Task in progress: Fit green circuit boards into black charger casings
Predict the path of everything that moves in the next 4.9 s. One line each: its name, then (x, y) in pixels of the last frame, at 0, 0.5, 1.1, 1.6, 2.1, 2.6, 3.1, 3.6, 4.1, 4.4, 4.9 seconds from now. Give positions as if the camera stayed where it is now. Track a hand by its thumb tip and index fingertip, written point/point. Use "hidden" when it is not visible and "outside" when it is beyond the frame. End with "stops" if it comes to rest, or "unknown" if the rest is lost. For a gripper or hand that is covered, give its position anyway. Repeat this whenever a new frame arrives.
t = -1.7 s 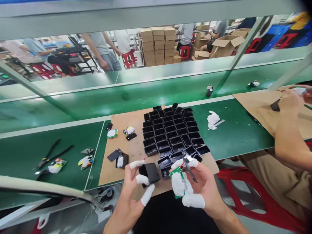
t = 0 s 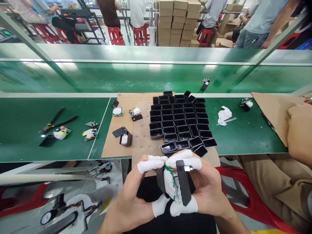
black charger casing: (162, 180) (156, 174) (147, 177) (145, 184) (148, 184) (147, 183) (148, 182) (149, 179) (148, 179) stops
green circuit board with plug cap: (172, 183) (182, 161) (177, 171) (159, 192) (160, 189) (158, 184) (157, 183) (161, 185) (157, 181) (156, 181) (152, 180)
left hand: (166, 195)/(161, 166) (160, 185)/(148, 161) (151, 192)/(138, 164) (150, 196)/(140, 170) (156, 198)/(148, 170) (155, 196)/(148, 169) (154, 193)/(150, 168) (154, 190)/(147, 165) (156, 192)/(148, 166) (157, 192)/(149, 165) (154, 190)/(146, 167)
right hand: (170, 222)/(173, 169) (169, 162)/(178, 152) (171, 192)/(176, 146) (155, 227)/(162, 177) (155, 209)/(159, 174) (155, 205)/(157, 172) (158, 199)/(155, 173) (161, 211)/(163, 169) (157, 202)/(157, 169) (157, 199)/(156, 171) (151, 197)/(149, 173)

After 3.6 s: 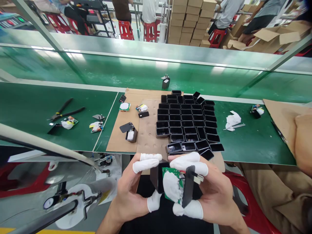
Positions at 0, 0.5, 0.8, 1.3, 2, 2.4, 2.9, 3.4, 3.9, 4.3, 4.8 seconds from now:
black charger casing: (157, 177) (156, 178) (156, 178) (154, 177) (155, 168) (160, 176) (157, 177) (157, 177) (157, 176) (159, 175) (163, 181)
green circuit board with plug cap: (173, 185) (168, 180) (166, 181) (163, 179) (170, 177) (175, 184) (169, 180) (165, 178) (163, 176) (164, 172) (164, 167)
left hand: (160, 188)/(157, 163) (162, 190)/(158, 164) (163, 191)/(158, 164) (161, 189)/(155, 165) (159, 181)/(152, 158) (160, 186)/(159, 162) (162, 189)/(159, 162) (161, 188)/(159, 162) (163, 190)/(160, 163) (165, 187)/(160, 158) (162, 185)/(155, 153)
right hand: (171, 211)/(177, 169) (166, 201)/(170, 169) (165, 198)/(168, 170) (160, 196)/(162, 172) (169, 200)/(174, 164) (173, 216)/(177, 169) (167, 203)/(171, 170) (165, 195)/(164, 170) (158, 201)/(158, 162) (168, 180)/(166, 157) (173, 185)/(169, 151)

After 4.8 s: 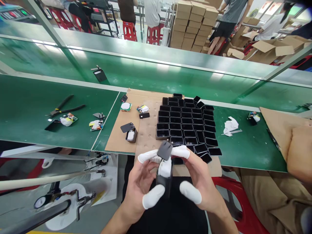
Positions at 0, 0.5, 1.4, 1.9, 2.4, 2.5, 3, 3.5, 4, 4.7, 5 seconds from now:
black charger casing: (164, 183) (156, 184) (164, 193) (156, 172) (152, 173) (153, 173) (155, 175) (156, 180) (159, 174) (160, 170) (114, 155)
green circuit board with plug cap: (165, 168) (156, 163) (161, 171) (153, 157) hidden hidden hidden hidden hidden hidden (98, 155)
left hand: (163, 186)/(157, 155) (139, 175)/(150, 153) (165, 211)/(151, 168) (161, 195)/(142, 159) (150, 178)/(140, 169) (150, 179)/(140, 170) (156, 183)/(138, 172) (156, 190)/(133, 176) (162, 182)/(146, 167) (150, 166)/(152, 160) (115, 160)/(98, 159)
right hand: (174, 187)/(171, 153) (158, 196)/(169, 161) (167, 206)/(173, 165) (162, 185)/(164, 154) (153, 166)/(153, 159) (154, 166)/(153, 159) (158, 160)/(156, 162) (159, 169)/(158, 166) (158, 163)/(162, 165) (161, 158)/(160, 155) (185, 158)/(180, 148)

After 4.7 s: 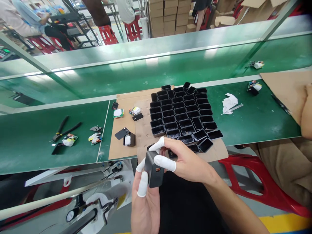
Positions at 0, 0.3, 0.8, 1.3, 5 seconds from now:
black charger casing: (154, 170) (98, 168) (95, 149) (90, 149) (113, 66)
green circuit board with plug cap: hidden (93, 169) (104, 146) (99, 147) (111, 73)
left hand: (143, 169)/(148, 161) (112, 170)/(96, 173) (111, 152)/(109, 148) (109, 152)/(106, 149) (111, 74)/(104, 72)
right hand: (150, 159)/(151, 156) (176, 152)/(170, 144) (186, 157)/(177, 150) (182, 158)/(175, 152) (225, 106)/(220, 109)

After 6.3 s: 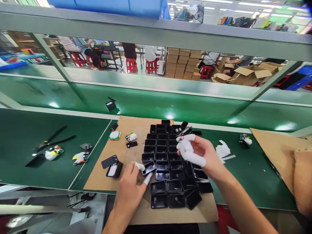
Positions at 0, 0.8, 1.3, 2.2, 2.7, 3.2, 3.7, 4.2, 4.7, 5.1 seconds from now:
black charger casing: (149, 168) outside outside outside outside outside outside (131, 231) (131, 231) (129, 229)
green circuit board with plug cap: (184, 146) (157, 210) outside outside outside outside outside outside outside (132, 233)
left hand: (145, 173)/(143, 173) outside/(135, 208) outside/(133, 218) (144, 232)/(138, 222) (144, 231)/(137, 226) (143, 230)/(140, 222) (143, 232)/(141, 220) (141, 232)/(141, 220) (141, 228)/(142, 221) (140, 226)/(139, 224)
right hand: (180, 154)/(180, 144) outside/(160, 188) outside/(135, 228) outside/(132, 220) outside/(131, 220) outside/(130, 227) outside/(134, 227) outside/(131, 227) outside outside/(130, 220)

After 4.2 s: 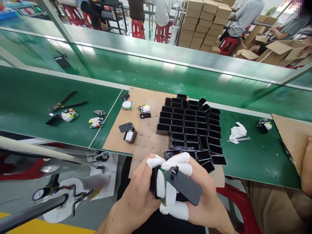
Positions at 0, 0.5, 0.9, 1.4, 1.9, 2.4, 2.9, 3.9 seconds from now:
black charger casing: (155, 182) (155, 182) (153, 180) (153, 182) (153, 185) (157, 178) (163, 165) (156, 166)
green circuit board with plug cap: (164, 185) (165, 184) (162, 182) (159, 184) (151, 174) (158, 158) (153, 157) (143, 156)
left hand: (162, 183)/(165, 174) (162, 181)/(166, 175) (162, 179)/(163, 177) (171, 184)/(167, 170) (151, 185)/(159, 156) (142, 165)/(152, 151) (161, 176)/(154, 152) (151, 163)/(139, 150)
right hand: (157, 209)/(163, 177) (158, 207)/(168, 197) (155, 199)/(160, 172) (150, 210)/(156, 164) (162, 205)/(169, 166) (160, 199)/(170, 161) (173, 158)/(166, 148) (169, 161)/(167, 151)

